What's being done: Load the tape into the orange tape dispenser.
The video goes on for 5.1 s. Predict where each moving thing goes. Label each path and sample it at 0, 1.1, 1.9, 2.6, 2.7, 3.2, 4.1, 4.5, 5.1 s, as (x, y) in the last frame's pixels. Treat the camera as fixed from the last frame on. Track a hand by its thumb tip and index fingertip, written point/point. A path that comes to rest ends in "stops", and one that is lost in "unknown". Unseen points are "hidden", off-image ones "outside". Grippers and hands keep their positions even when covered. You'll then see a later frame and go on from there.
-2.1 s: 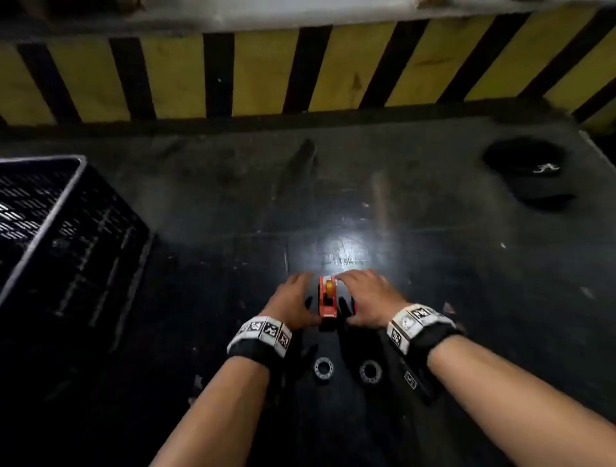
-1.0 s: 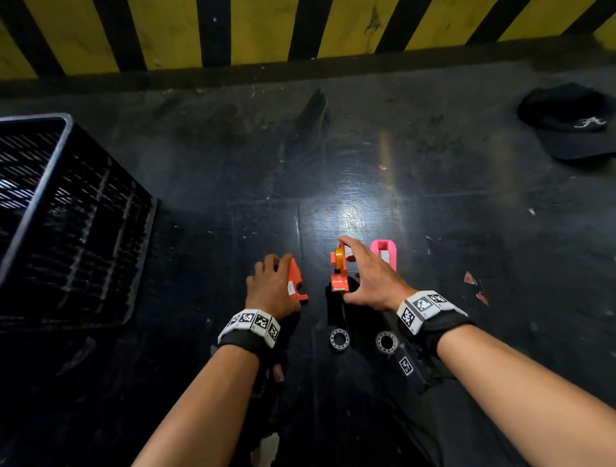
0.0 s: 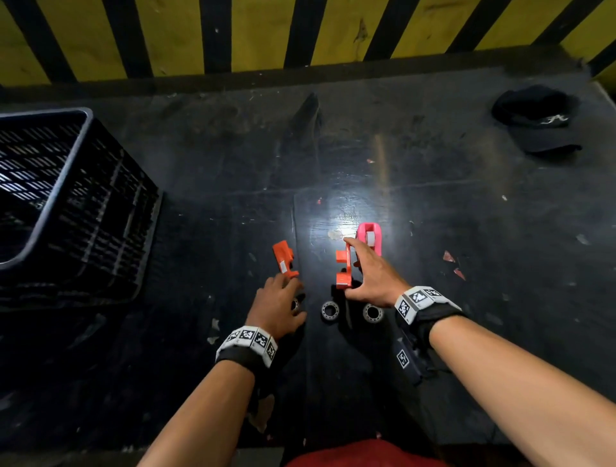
orange tape dispenser body: (345, 269) (385, 282) (326, 263) (338, 238) (340, 240) (349, 243) (354, 254) (361, 240) (359, 238)
orange dispenser side cover: (285, 260) (285, 260) (286, 260) (324, 237) (326, 237) (337, 241) (339, 258) (346, 235) (343, 241)
small white tape roll: (330, 311) (349, 254) (330, 250) (338, 231) (339, 231) (345, 233) (346, 242) (353, 234) (349, 236)
left hand: (305, 314)/(303, 289) (349, 271)/(344, 248) (297, 280)/(284, 238) (321, 259)/(321, 223) (324, 260)/(323, 223) (340, 266)/(336, 222) (347, 233)/(349, 237) (355, 254)/(352, 259) (352, 264)/(345, 229)
right hand: (346, 292)/(345, 239) (367, 299)/(355, 240) (332, 286)/(332, 242) (339, 262)/(337, 223) (340, 263)/(337, 223) (348, 267)/(345, 225) (351, 277)/(350, 225) (352, 267)/(353, 221) (352, 268)/(352, 219)

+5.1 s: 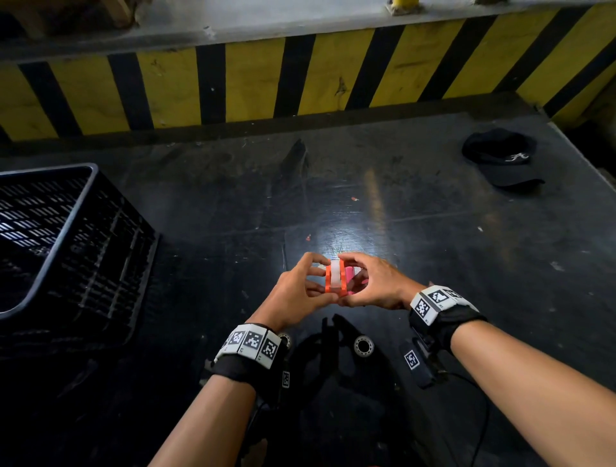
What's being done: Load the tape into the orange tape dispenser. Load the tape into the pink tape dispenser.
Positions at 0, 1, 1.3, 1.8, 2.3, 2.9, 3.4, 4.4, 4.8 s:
small white tape roll: (363, 346) (363, 346) (363, 346) (363, 346) (363, 346) (363, 346) (363, 346) (363, 298) (356, 295)
silver bearing: hidden (357, 272) (358, 271) (352, 271) (340, 269) (342, 289) (335, 343) stops
small clear plastic spindle: hidden hidden hidden hidden hidden (350, 289) (372, 311) (371, 298) hidden
left hand: (338, 300)/(330, 266) (327, 303)/(324, 256) (329, 311)/(321, 258) (353, 284)/(353, 263) (340, 279)/(344, 264) (342, 298)/(344, 286) (343, 354)/(336, 326) (367, 310)/(361, 290) (360, 305)/(356, 287)
right hand: (339, 304)/(337, 257) (364, 303)/(362, 256) (360, 299)/(361, 256) (356, 301)/(355, 255) (353, 288)/(355, 255) (352, 292)/(354, 291) (374, 311)/(381, 314) (369, 302)/(373, 301) (371, 295)/(371, 284)

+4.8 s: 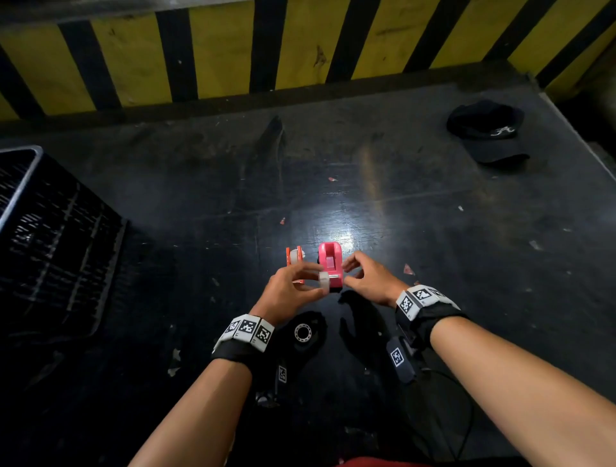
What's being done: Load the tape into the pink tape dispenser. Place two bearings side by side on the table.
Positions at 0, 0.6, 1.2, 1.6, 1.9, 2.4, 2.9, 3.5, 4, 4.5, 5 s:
bearing with yellowish rim: (252, 330) (252, 330) (252, 330) (252, 330) (252, 330) (252, 330) (252, 330) (252, 330) (249, 328) (240, 322) (226, 269)
small white tape roll: (324, 281) (318, 262) (326, 255) (327, 256) (327, 258) (325, 250) (326, 263) (325, 259) stops
silver bearing: (302, 333) (302, 333) (302, 333) (302, 333) (302, 333) (302, 333) (302, 333) (302, 333) (302, 333) (291, 326) (260, 272)
left hand: (327, 292)/(324, 273) (320, 273)/(319, 254) (328, 262)/(326, 243) (326, 251)/(325, 247) (326, 253)/(325, 255) (319, 279)/(328, 271) (325, 291)/(322, 246) (263, 316)/(263, 293) (259, 339)/(260, 311) (250, 330)/(253, 314) (236, 275)/(237, 262)
right hand: (340, 281)/(342, 269) (328, 294)/(330, 247) (324, 290)/(331, 238) (329, 290)/(331, 243) (328, 292)/(331, 246) (318, 283)/(329, 240) (328, 295)/(325, 245) (331, 288)/(327, 240) (305, 298)/(311, 278) (287, 338)/(288, 321) (259, 280)/(257, 264)

